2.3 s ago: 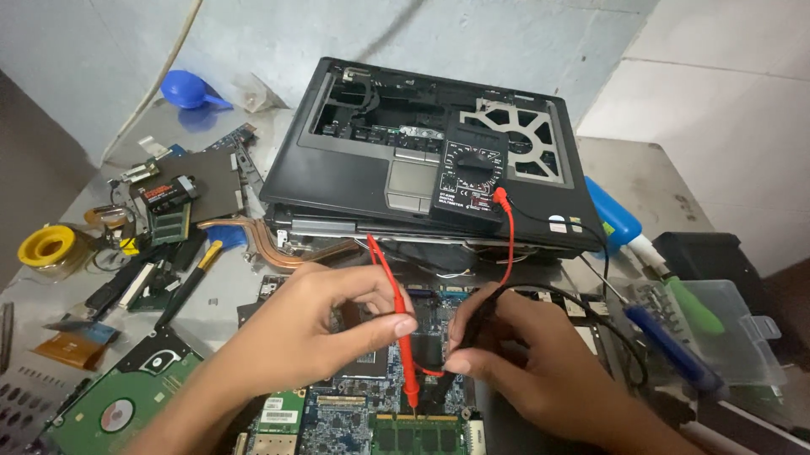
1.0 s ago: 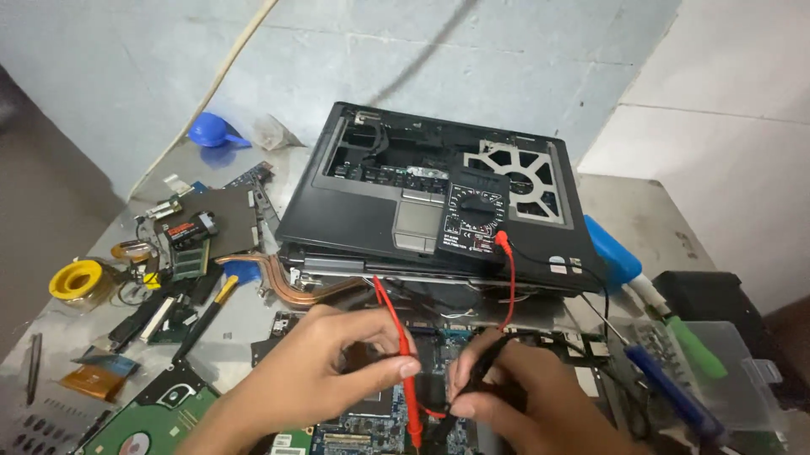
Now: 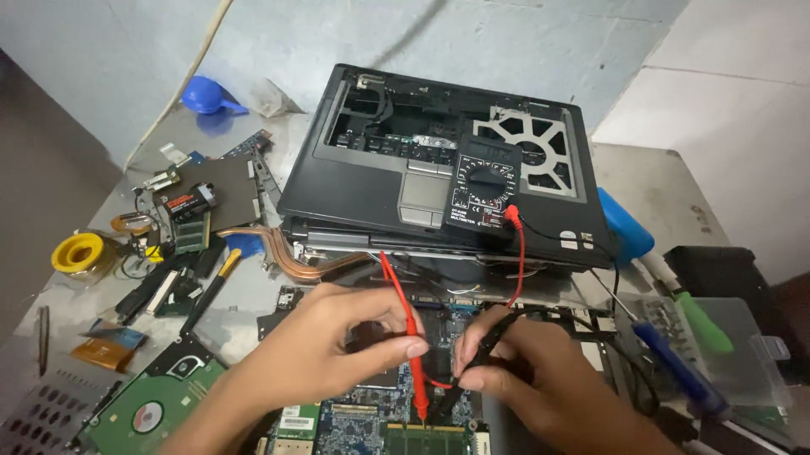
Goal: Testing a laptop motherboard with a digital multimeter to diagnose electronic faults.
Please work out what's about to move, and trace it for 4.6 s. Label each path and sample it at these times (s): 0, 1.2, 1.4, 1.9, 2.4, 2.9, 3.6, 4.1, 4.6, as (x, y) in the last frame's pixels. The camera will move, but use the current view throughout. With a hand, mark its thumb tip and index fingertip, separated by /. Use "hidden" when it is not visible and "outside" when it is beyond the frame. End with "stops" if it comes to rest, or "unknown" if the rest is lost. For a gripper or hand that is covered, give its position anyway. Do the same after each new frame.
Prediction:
red multimeter probe: (415, 367) (415, 368) (415, 369) (415, 373) (415, 374) (415, 373) (390, 347) (396, 355) (396, 359)
black multimeter probe: (472, 368) (468, 365) (469, 363) (467, 367) (467, 369) (468, 369) (475, 356) (480, 365) (488, 357)
left hand: (425, 347)/(406, 350) (424, 347)/(398, 350) (423, 344)/(397, 350) (422, 348)/(403, 350) (423, 350)/(404, 355) (423, 349)/(404, 354) (400, 319)/(379, 333) (405, 329)/(387, 339) (404, 335)/(386, 343)
right hand: (461, 372)/(464, 368) (461, 368)/(465, 362) (465, 367)/(465, 362) (463, 371)/(464, 367) (461, 372)/(464, 365) (461, 370)/(463, 366) (471, 356)/(474, 351) (469, 364)/(477, 359) (477, 351)/(485, 358)

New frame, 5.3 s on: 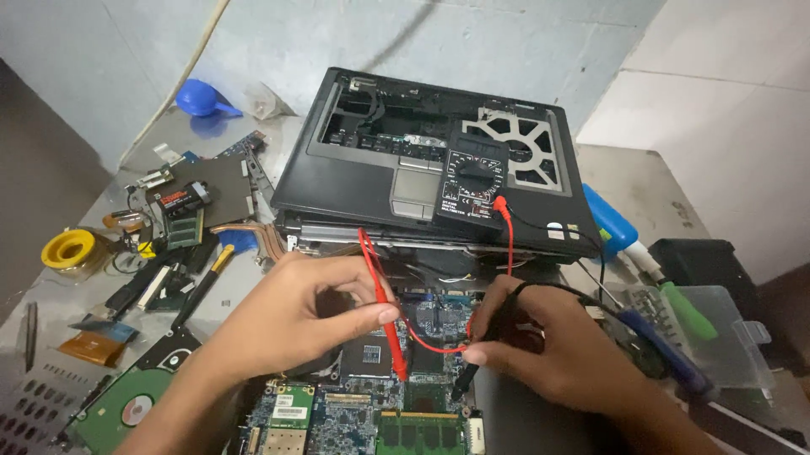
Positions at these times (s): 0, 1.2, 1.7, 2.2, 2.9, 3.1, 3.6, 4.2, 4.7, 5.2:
red multimeter probe: (390, 334) (397, 340) (400, 348) (400, 349) (399, 349) (400, 349) (400, 350) (401, 350) (398, 344) (398, 351)
left hand: (395, 315)/(387, 318) (401, 323)/(399, 320) stops

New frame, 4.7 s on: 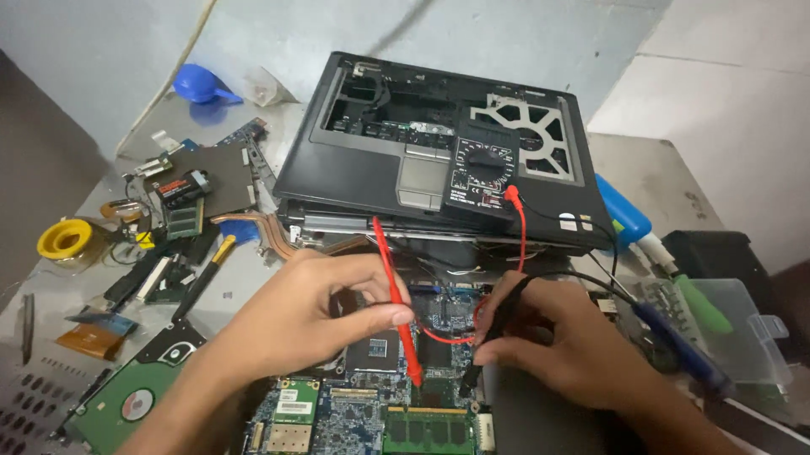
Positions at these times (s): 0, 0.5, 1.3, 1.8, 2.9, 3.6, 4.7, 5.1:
black multimeter probe: (486, 345) (479, 346) (482, 342) (483, 341) (485, 343) (483, 331) stops
left hand: (410, 316)/(392, 322) (408, 322)/(400, 320) (403, 312)/(396, 306) (409, 312)/(401, 312) stops

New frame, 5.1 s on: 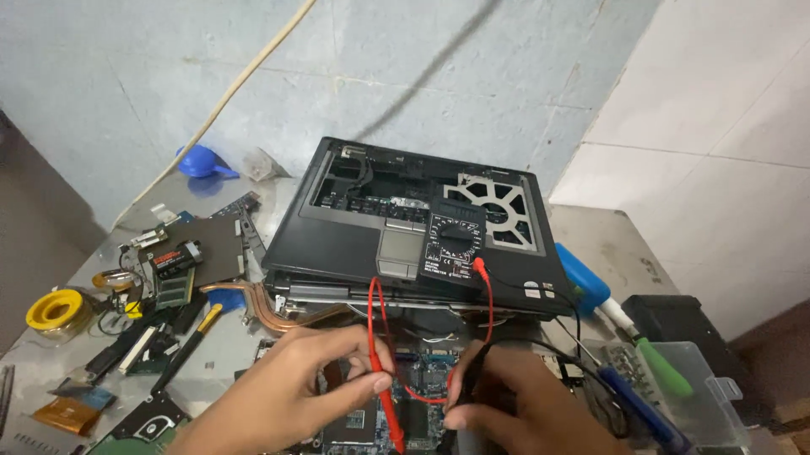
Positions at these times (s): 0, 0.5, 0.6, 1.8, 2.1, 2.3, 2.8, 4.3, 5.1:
red multimeter probe: (386, 402) (382, 406) (382, 405) (385, 409) (382, 405) (385, 403) (397, 408) (400, 413) (343, 365)
left hand: (392, 377)/(386, 383) (389, 380)/(383, 384) (390, 382)/(382, 388) (393, 388)/(383, 392) (387, 380)/(385, 378) (390, 378)/(387, 380) (402, 389)/(389, 394) (408, 409)/(416, 398) (340, 334)/(351, 354)

